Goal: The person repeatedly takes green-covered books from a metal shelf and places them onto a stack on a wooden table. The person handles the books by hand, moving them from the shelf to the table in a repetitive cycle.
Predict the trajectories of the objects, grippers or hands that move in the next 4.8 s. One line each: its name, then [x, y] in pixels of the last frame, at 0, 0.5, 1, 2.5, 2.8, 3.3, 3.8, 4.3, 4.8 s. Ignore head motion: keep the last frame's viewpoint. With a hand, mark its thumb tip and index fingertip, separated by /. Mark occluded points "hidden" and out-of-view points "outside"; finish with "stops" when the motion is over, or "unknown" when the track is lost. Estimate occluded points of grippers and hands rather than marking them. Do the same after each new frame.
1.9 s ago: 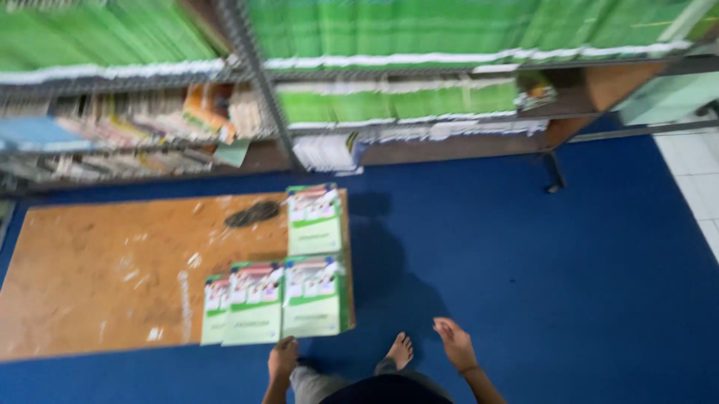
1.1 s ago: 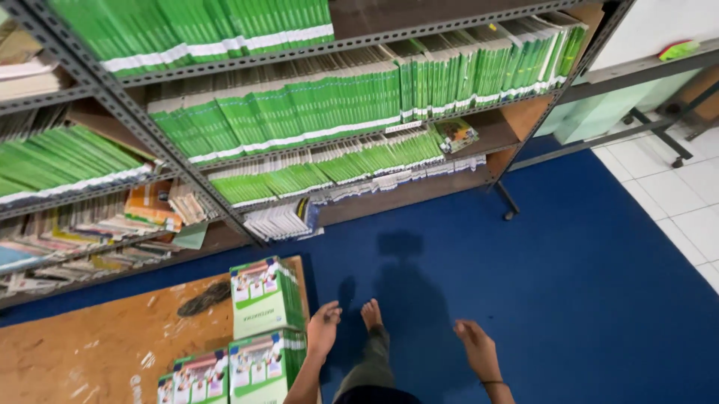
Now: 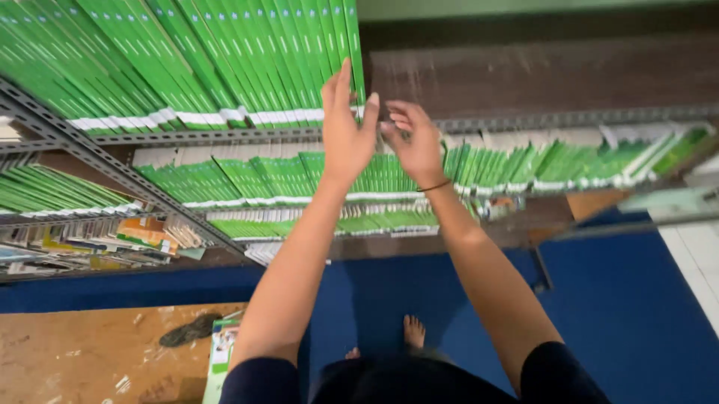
green Matematika textbook: [354, 50] [339, 53] [350, 44] [414, 147] [378, 209] [357, 393] outside outside outside
left hand: [374, 101]/[347, 64] [388, 89]/[354, 60] [393, 80]/[363, 56] [399, 157]/[441, 119] [368, 248]/[397, 198] outside outside outside outside
right hand: [385, 130]/[389, 109] [370, 93]/[371, 63] [384, 89]/[373, 65] [527, 152]/[525, 136] [476, 148]/[439, 165] [407, 361]/[372, 353] outside outside outside

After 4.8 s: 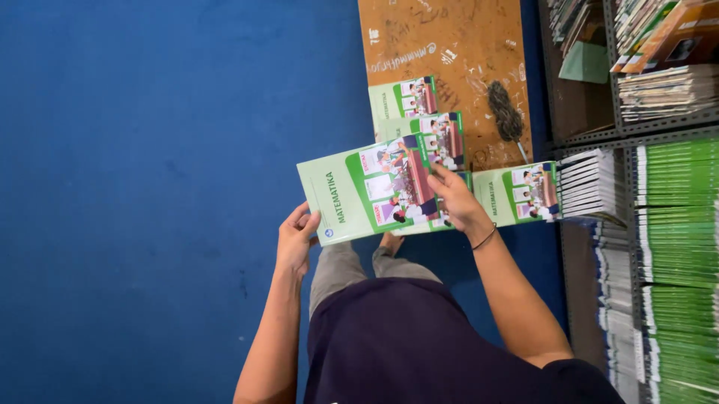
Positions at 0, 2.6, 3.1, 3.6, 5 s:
green Matematika textbook: [367, 190] [327, 123] stops
left hand: [319, 213]/[318, 200] [315, 137]/[310, 135] [315, 136]/[307, 135] [307, 133]/[302, 134] [399, 297]/[405, 295]

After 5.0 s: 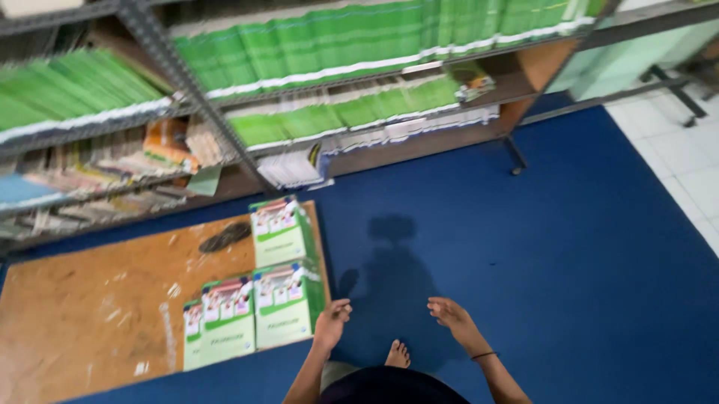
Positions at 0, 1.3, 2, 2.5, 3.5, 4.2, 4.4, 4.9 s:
green Matematika textbook: hidden outside outside outside outside outside outside [399, 105]
left hand: [346, 307]/[349, 300] [374, 69]/[372, 62] outside outside outside outside outside [390, 127]/[389, 122]
right hand: [435, 305]/[429, 300] [436, 75]/[432, 73] outside outside outside outside outside [434, 46]/[417, 52]

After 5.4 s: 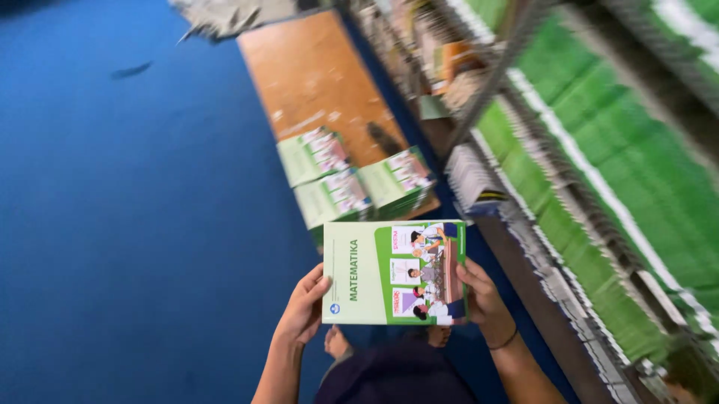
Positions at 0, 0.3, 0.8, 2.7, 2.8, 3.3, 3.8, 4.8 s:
green Matematika textbook: [394, 273] [284, 294] [312, 262] [321, 208] [328, 216] [329, 215] [328, 215] [327, 204]
left hand: [328, 277]/[343, 261] [223, 315]/[243, 295] [259, 272]/[275, 260] [292, 219]/[288, 218] [294, 219]/[289, 218] [294, 224]/[287, 220] [298, 226]/[289, 216] [264, 192]/[267, 199]
right hand: [460, 266]/[443, 250] [346, 271]/[333, 262] [372, 256]/[362, 247] unknown

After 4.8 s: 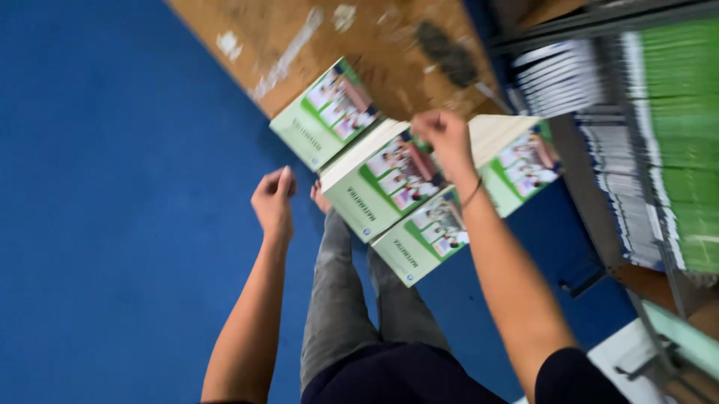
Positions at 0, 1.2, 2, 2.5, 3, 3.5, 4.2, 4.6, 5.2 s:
left hand: [287, 171]/[291, 174] [606, 394]/[598, 376] outside outside outside outside outside outside outside
right hand: [417, 124]/[417, 123] outside outside outside outside outside outside outside outside

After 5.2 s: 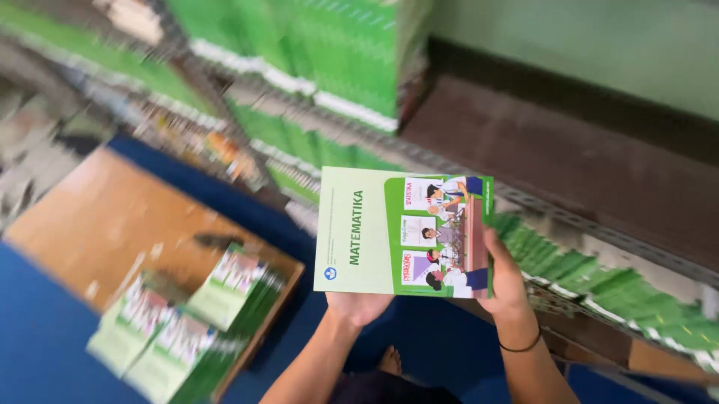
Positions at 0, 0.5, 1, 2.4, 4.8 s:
green Matematika textbook: [404, 233] [299, 324] outside [92, 403] [175, 324]
left hand: [341, 237]/[392, 221] outside/[202, 372] outside outside [106, 328]/[104, 329]
right hand: [495, 233]/[461, 219] [297, 306]/[281, 293] outside [46, 349]/[61, 344] unknown

